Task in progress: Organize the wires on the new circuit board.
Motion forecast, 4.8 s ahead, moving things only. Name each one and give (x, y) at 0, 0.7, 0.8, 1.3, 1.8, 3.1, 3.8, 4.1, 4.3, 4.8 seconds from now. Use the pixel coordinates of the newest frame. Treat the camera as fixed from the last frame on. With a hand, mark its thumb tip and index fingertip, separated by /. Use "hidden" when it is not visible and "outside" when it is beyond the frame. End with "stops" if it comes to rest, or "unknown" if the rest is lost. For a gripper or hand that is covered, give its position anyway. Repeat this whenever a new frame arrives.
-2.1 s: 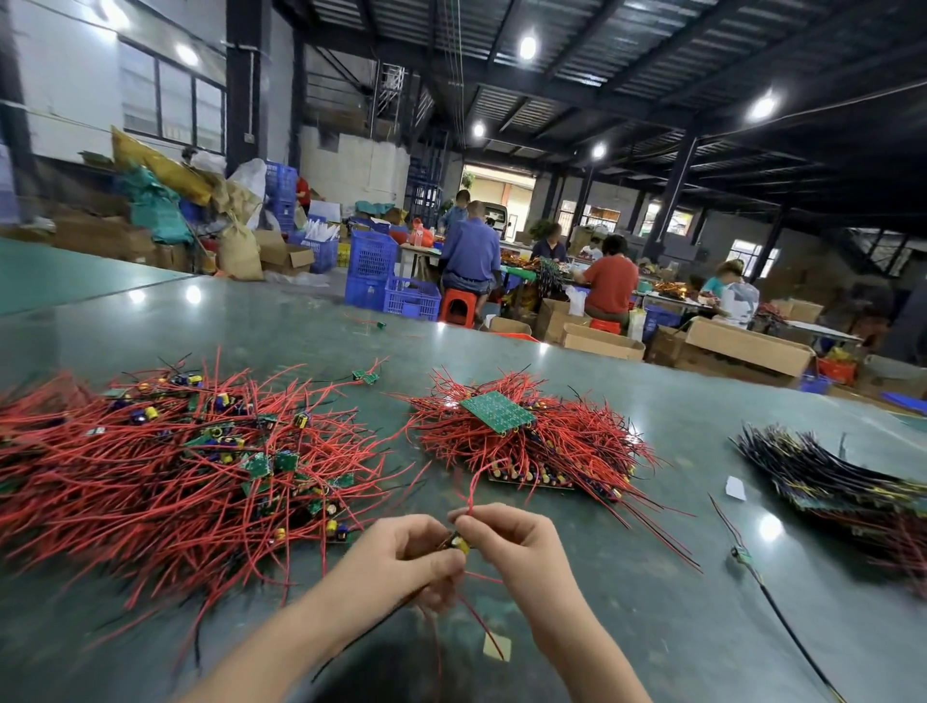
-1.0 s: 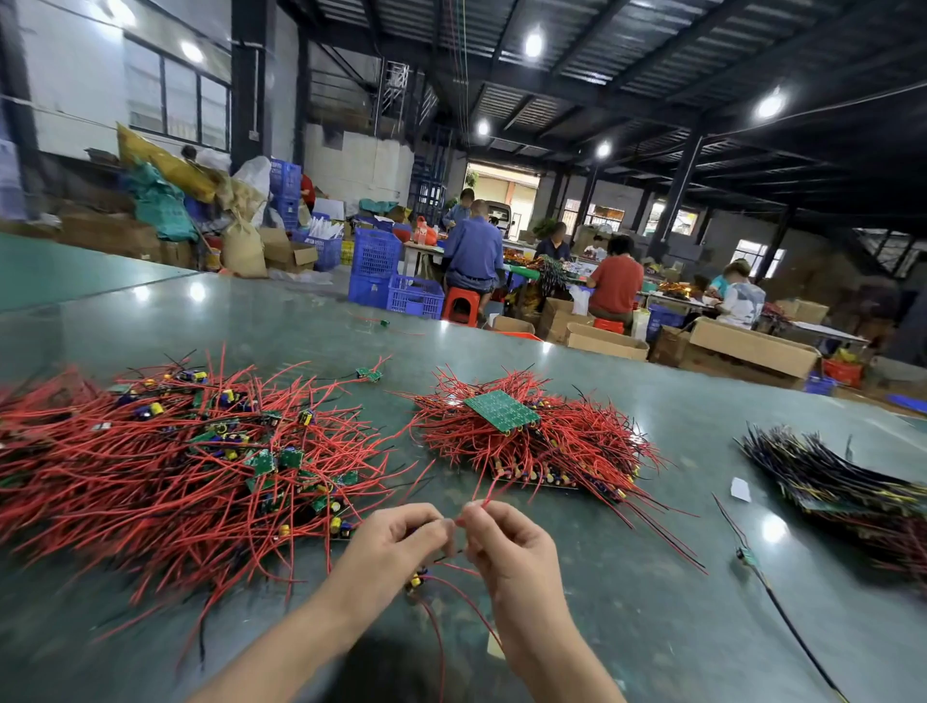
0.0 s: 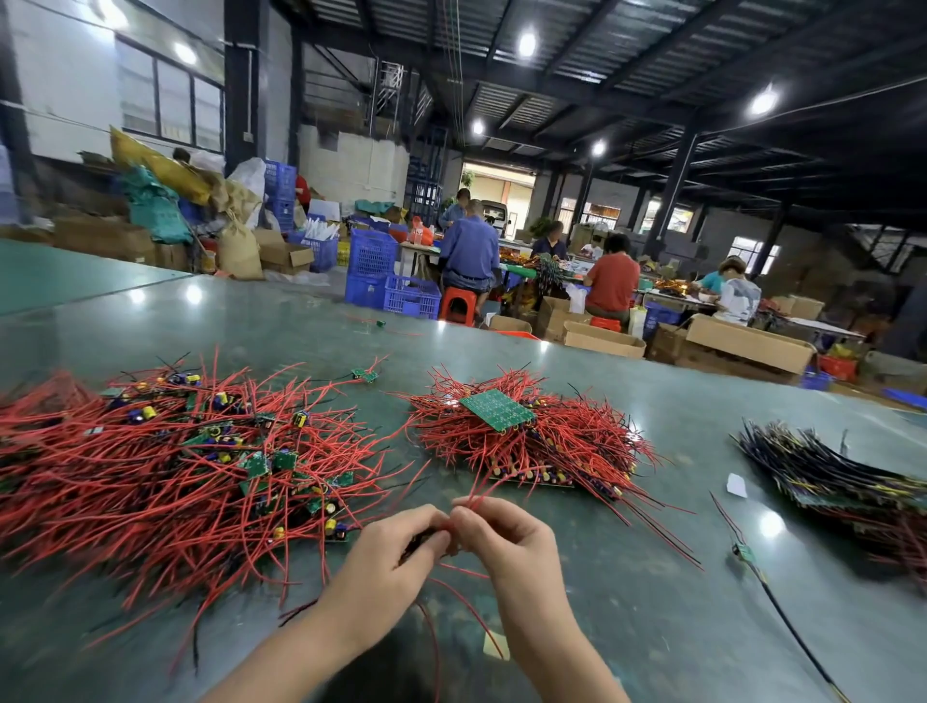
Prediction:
small circuit board with red and black wires: (419, 541) (407, 541) (401, 539) (393, 542) (396, 550) (391, 546) (389, 545) stops
left hand: (449, 532)/(466, 549) (458, 526)/(461, 551) (455, 521)/(460, 543) (443, 530)/(449, 543) (459, 538)/(462, 540) (443, 533)/(446, 546) (445, 537)/(451, 551) (438, 530)/(443, 545) (437, 527)/(444, 541) (441, 532)/(445, 551)
right hand: (447, 519)/(446, 515) (446, 518)/(457, 517) (465, 506)/(471, 509) (466, 502)/(464, 498) (464, 507)/(460, 503) (502, 489)/(501, 481) (527, 484)/(513, 472) (520, 482)/(496, 475) (520, 484)/(499, 476) (526, 486)/(506, 479)

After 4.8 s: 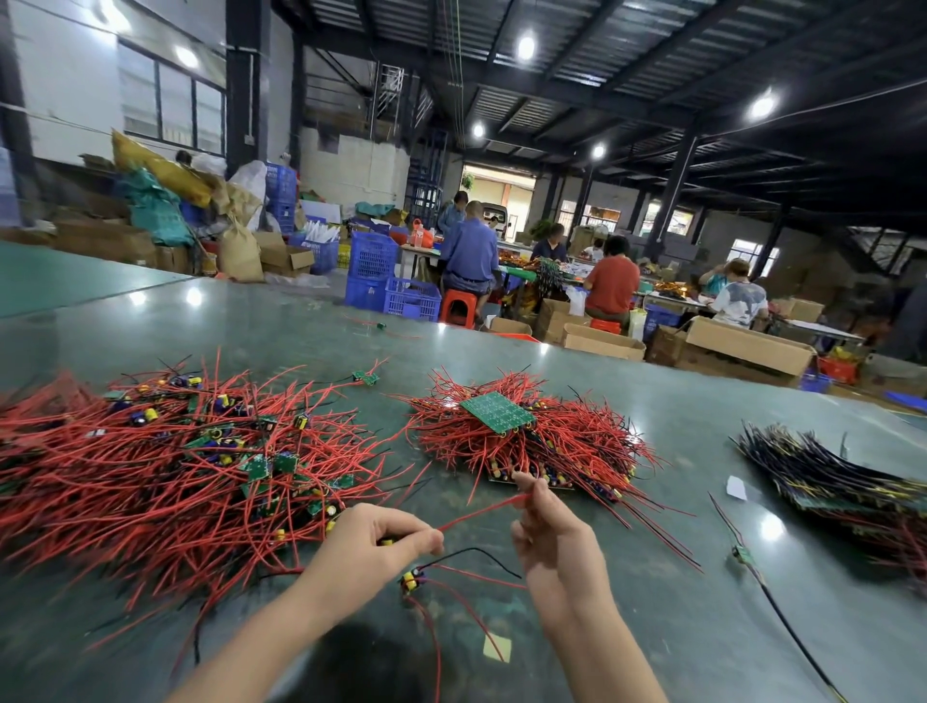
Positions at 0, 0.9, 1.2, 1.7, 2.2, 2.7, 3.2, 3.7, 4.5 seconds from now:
small circuit board with red and black wires: (387, 542) (392, 550) (380, 535) (397, 551) (399, 540) (401, 545) (430, 543) (282, 392) hidden
small circuit board with red and black wires: (411, 580) (411, 580) (411, 580) (411, 580) (411, 580) (411, 580) (411, 580) (411, 580) (422, 555)
left hand: (442, 534)/(446, 553) (445, 543)/(452, 565) (433, 529)/(445, 537) (461, 545)/(466, 554) (441, 530)/(462, 532) (444, 533)/(458, 544) (462, 543)/(459, 548) (308, 385)/(299, 353) (437, 556)/(433, 554)
right hand: (526, 489)/(507, 481) (499, 485)/(474, 481) (498, 493)/(479, 507) (471, 501)/(454, 487) (505, 482)/(488, 477) (503, 486)/(496, 479) (553, 481)/(538, 475) (525, 488)/(505, 479) (507, 502)/(487, 497)

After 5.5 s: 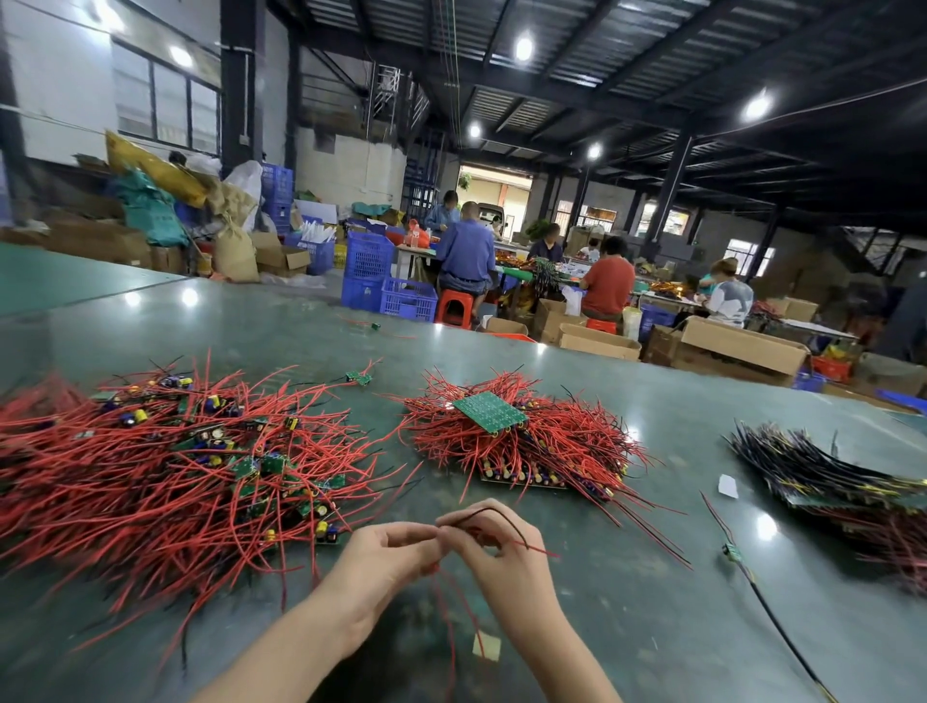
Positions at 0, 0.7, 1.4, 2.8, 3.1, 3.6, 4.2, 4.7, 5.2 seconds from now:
small circuit board with red and black wires: (439, 545) (438, 534) (444, 551) (431, 558) (429, 566) (417, 535) (451, 555) (438, 563) (434, 543)
left hand: (446, 547)/(449, 538) (449, 543)/(441, 536) (445, 532)/(458, 553) (439, 538)/(443, 545) (425, 537)/(428, 546) (414, 511)/(421, 522) (456, 533)/(472, 544) (446, 542)/(469, 560) (437, 517)/(442, 555)
right hand: (439, 531)/(436, 530) (459, 520)/(474, 488) (454, 522)/(457, 545) (479, 497)/(476, 551) (471, 500)/(467, 538) (493, 497)/(477, 495) (463, 510)/(449, 514) (452, 517)/(440, 516) (465, 500)/(446, 509)

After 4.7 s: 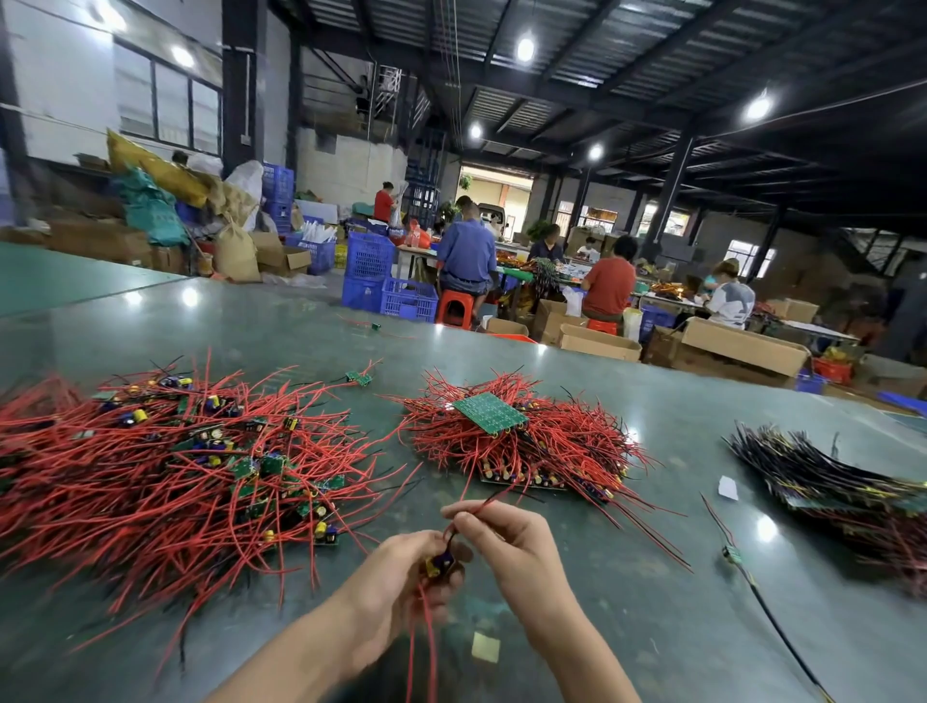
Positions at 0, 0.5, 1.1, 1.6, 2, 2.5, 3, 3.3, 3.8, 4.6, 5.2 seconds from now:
small circuit board with red and black wires: (437, 564) (433, 544) (418, 546) (408, 539) (392, 535) (409, 532) (414, 531) (415, 534) (416, 538) (421, 547) (426, 494)
left hand: (445, 543)/(469, 561) (436, 518)/(441, 557) (447, 529)/(421, 565) (438, 525)/(414, 564) (422, 517)/(401, 550) (431, 513)/(413, 556) (438, 510)/(434, 550) (442, 513)/(434, 556) (436, 519)/(427, 562) (441, 523)/(434, 561) (428, 512)/(425, 485)
right hand: (452, 518)/(439, 517) (465, 501)/(446, 510) (493, 495)/(471, 504) (515, 483)/(484, 492) (529, 469)/(488, 478) (527, 476)/(487, 477) (481, 492)/(457, 500) (488, 490)/(463, 503) (523, 475)/(500, 479) (542, 466)/(514, 470) (458, 506)/(446, 485)

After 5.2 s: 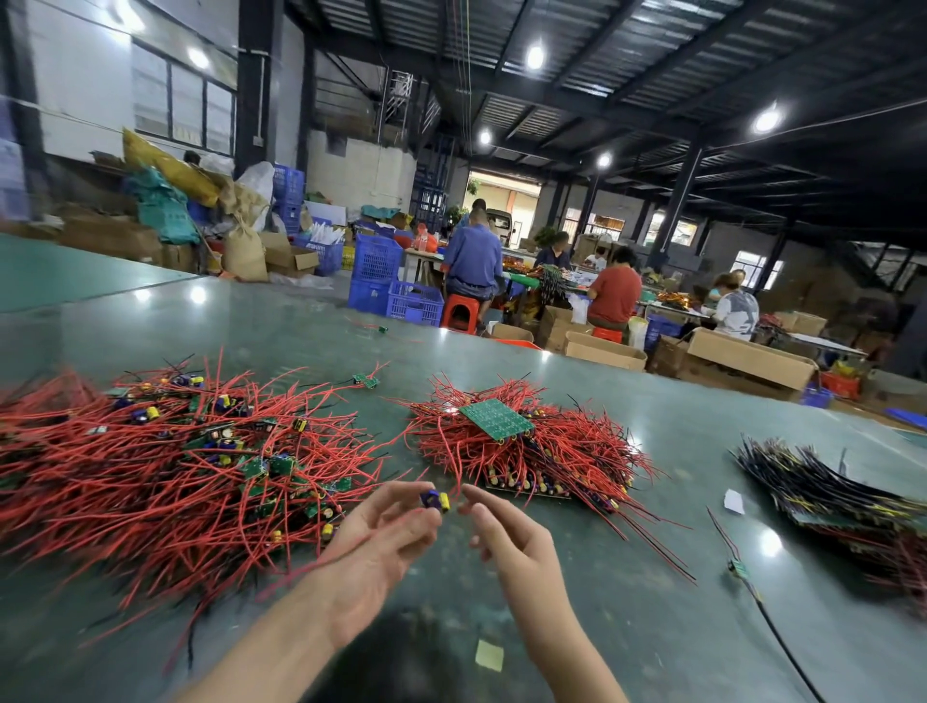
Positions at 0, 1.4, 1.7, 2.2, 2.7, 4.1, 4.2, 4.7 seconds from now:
small circuit board with red and black wires: (435, 500) (454, 568) (435, 571) (444, 556) (435, 552) (419, 552) (404, 540) (418, 554)
left hand: (437, 518)/(434, 491) (459, 568)/(454, 566) (451, 528)/(472, 565) (459, 538)/(468, 553) (470, 539)/(472, 575) (463, 534)/(431, 594) (442, 517)/(415, 577) (467, 542)/(436, 593)
right hand: (466, 513)/(455, 492) (469, 527)/(460, 524) (458, 526)/(453, 522) (473, 518)/(466, 522) (484, 512)/(479, 523) (534, 498)/(534, 493) (582, 493)/(583, 491) (454, 536)/(445, 519)

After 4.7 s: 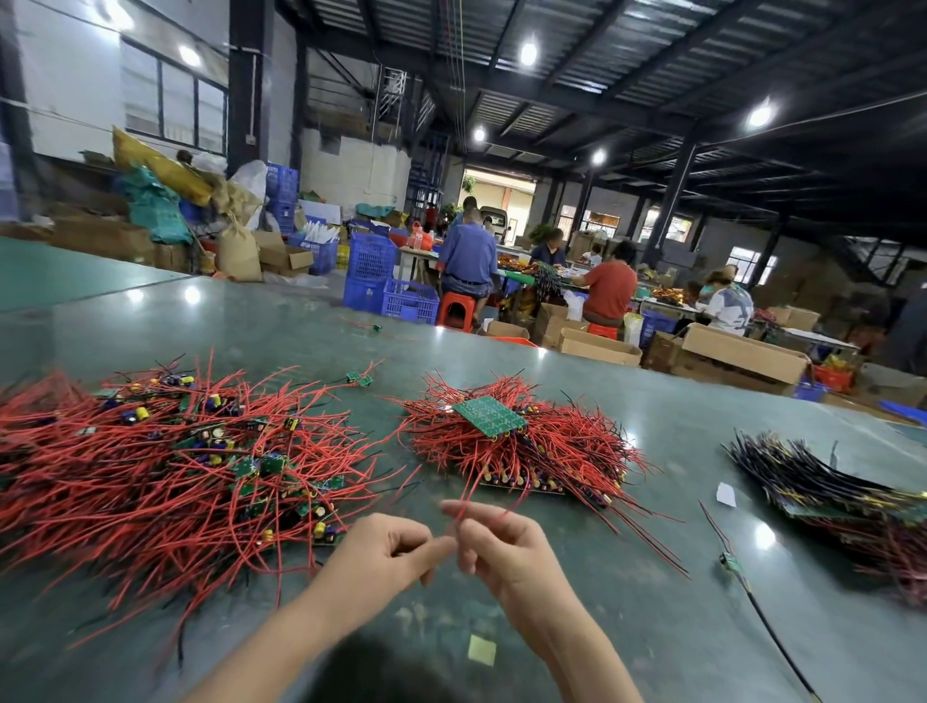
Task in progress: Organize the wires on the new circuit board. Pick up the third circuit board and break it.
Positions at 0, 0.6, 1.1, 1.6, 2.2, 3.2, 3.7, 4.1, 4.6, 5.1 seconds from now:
small circuit board with red and black wires: (408, 551) (396, 540) (405, 545) (394, 536) (389, 534) (404, 547) (379, 511) (181, 276) hidden hidden
left hand: (458, 538)/(427, 589) (442, 529)/(454, 545) (455, 529)/(459, 552) (440, 516)/(448, 545) (438, 515)/(445, 538) (443, 525)/(435, 544) (417, 484)/(386, 504) (217, 275)/(203, 281) (305, 413)/(270, 362) (492, 433)/(455, 388)
right hand: (445, 532)/(436, 516) (454, 522)/(459, 522) (479, 507)/(482, 508) (501, 495)/(499, 495) (509, 489)/(502, 487) (519, 489)/(505, 493) (508, 493)/(487, 498) (508, 500)/(490, 501) (503, 508)/(482, 508) (497, 515)/(471, 531)

